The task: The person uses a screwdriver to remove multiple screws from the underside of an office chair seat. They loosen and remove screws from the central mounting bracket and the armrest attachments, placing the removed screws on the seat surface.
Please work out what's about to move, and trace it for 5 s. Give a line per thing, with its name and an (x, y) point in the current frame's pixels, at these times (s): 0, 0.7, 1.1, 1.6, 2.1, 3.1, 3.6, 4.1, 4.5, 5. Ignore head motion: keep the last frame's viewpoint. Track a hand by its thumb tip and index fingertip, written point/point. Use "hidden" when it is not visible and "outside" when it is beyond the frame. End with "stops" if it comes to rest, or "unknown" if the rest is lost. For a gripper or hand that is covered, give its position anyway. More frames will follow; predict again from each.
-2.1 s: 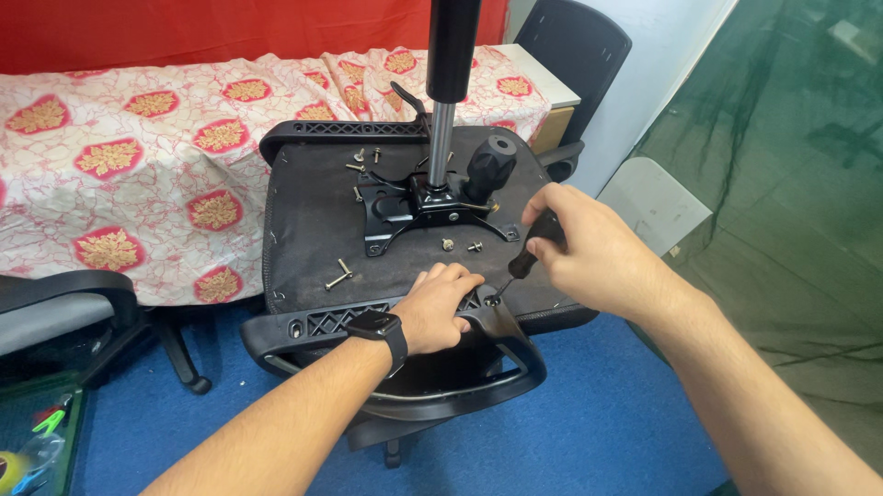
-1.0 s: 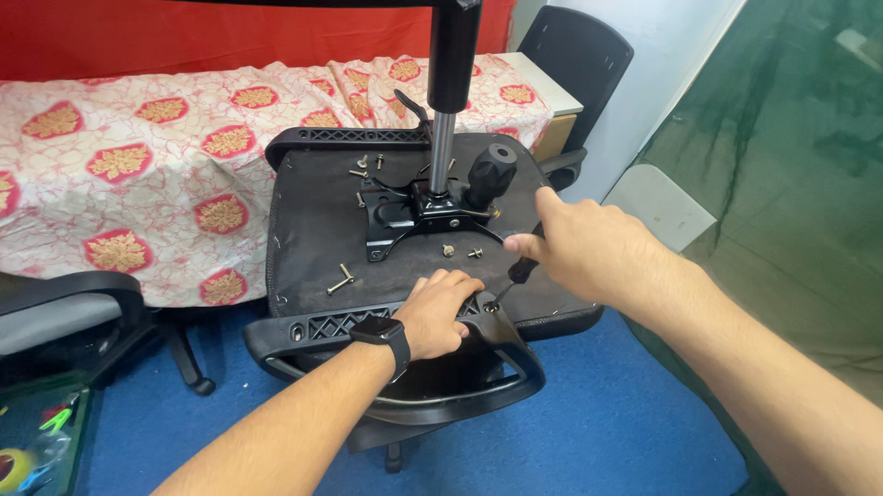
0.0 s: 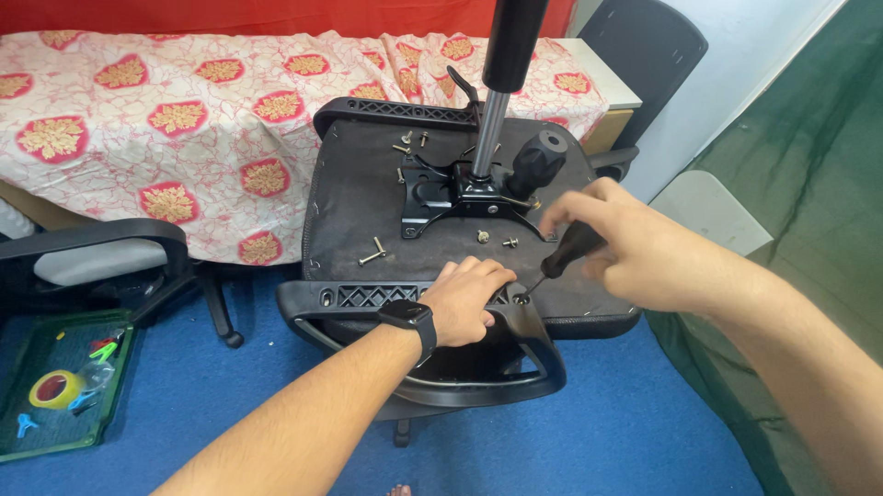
left hand: (489, 324)/(512, 278) (490, 323)/(514, 278) (490, 321)/(512, 277) (491, 321)/(515, 277) (493, 321)/(514, 277) (492, 318)/(514, 275) (492, 320)/(516, 277) (492, 323)/(524, 286) stops
right hand: (581, 266)/(546, 234) (589, 247)/(587, 226) (587, 251)/(589, 223) (578, 247)/(589, 237) (580, 233)/(592, 229) (591, 249)/(581, 241) (580, 253)/(588, 191) (571, 228)/(619, 187) (588, 260)/(592, 209) (579, 263)/(547, 237)

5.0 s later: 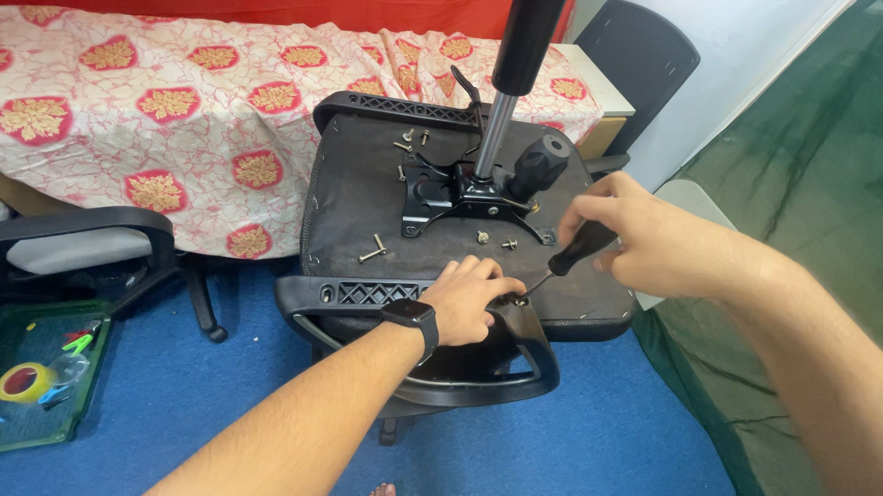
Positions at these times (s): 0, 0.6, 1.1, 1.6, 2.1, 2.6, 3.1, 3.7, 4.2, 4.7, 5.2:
right hand: (581, 267)/(549, 241) (597, 252)/(584, 243) (588, 270)/(556, 235) (584, 242)/(601, 207) (598, 232)/(597, 228) (580, 257)/(573, 202) (585, 222)/(619, 213) (552, 244)/(546, 222) (578, 241)/(577, 233) (569, 250)/(559, 222) (586, 221)/(617, 208)

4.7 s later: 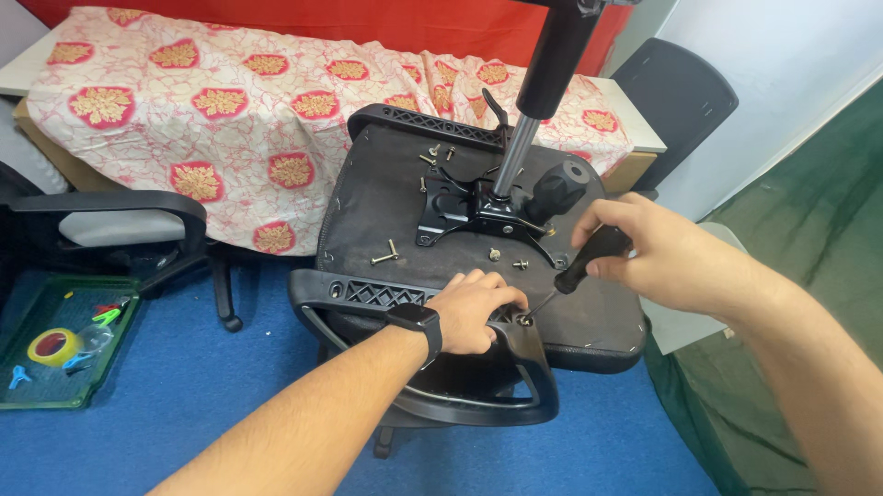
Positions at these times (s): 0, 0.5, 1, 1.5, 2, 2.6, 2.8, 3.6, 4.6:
black-handled screwdriver: (574, 273) (582, 278) (584, 280) (594, 287) (591, 285) (600, 294) (592, 290) (585, 273) (634, 286)
silver screw: (524, 320) (532, 324) (543, 330) (554, 335) (563, 335) (569, 330) (569, 330) (568, 324) hidden
left hand: (490, 341)/(524, 309) (490, 341)/(522, 308) (491, 338)/(518, 296) (494, 340)/(519, 297) (497, 340)/(519, 296) (531, 328)/(524, 317) (526, 326)/(523, 315) (532, 321)/(520, 310) (513, 280)/(502, 268)
right hand: (577, 272)/(570, 245) (598, 247)/(631, 237) (600, 278)/(593, 256) (595, 278)/(612, 227) (599, 256)/(634, 261) (587, 300)/(589, 229) (603, 261)/(630, 273) (580, 266)/(588, 228) (690, 272)/(672, 281)

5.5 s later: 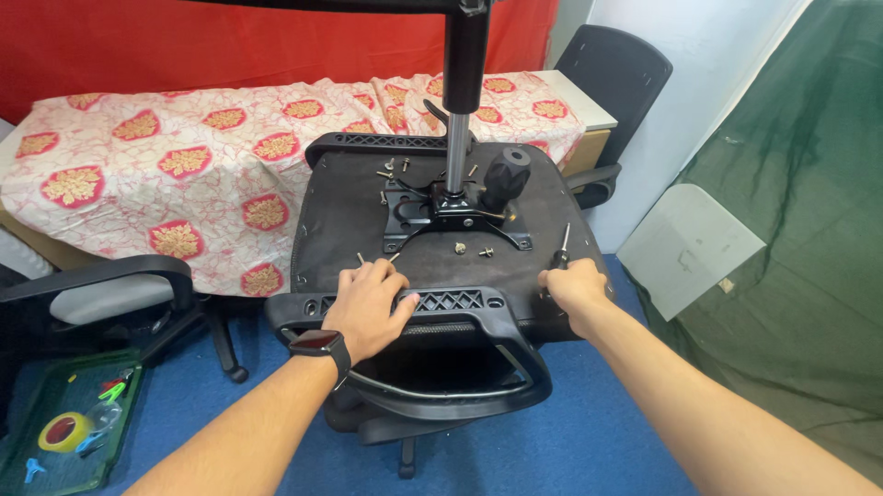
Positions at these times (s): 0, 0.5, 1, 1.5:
black-handled screwdriver: (560, 259) (547, 261) (538, 274) (508, 299)
left hand: (415, 299)/(404, 288) (418, 325)/(403, 287) (389, 317)/(389, 278) (343, 286)/(358, 247)
right hand: (542, 281)/(553, 285) (513, 275)/(558, 264) (519, 273)/(558, 275) (561, 265)/(582, 255)

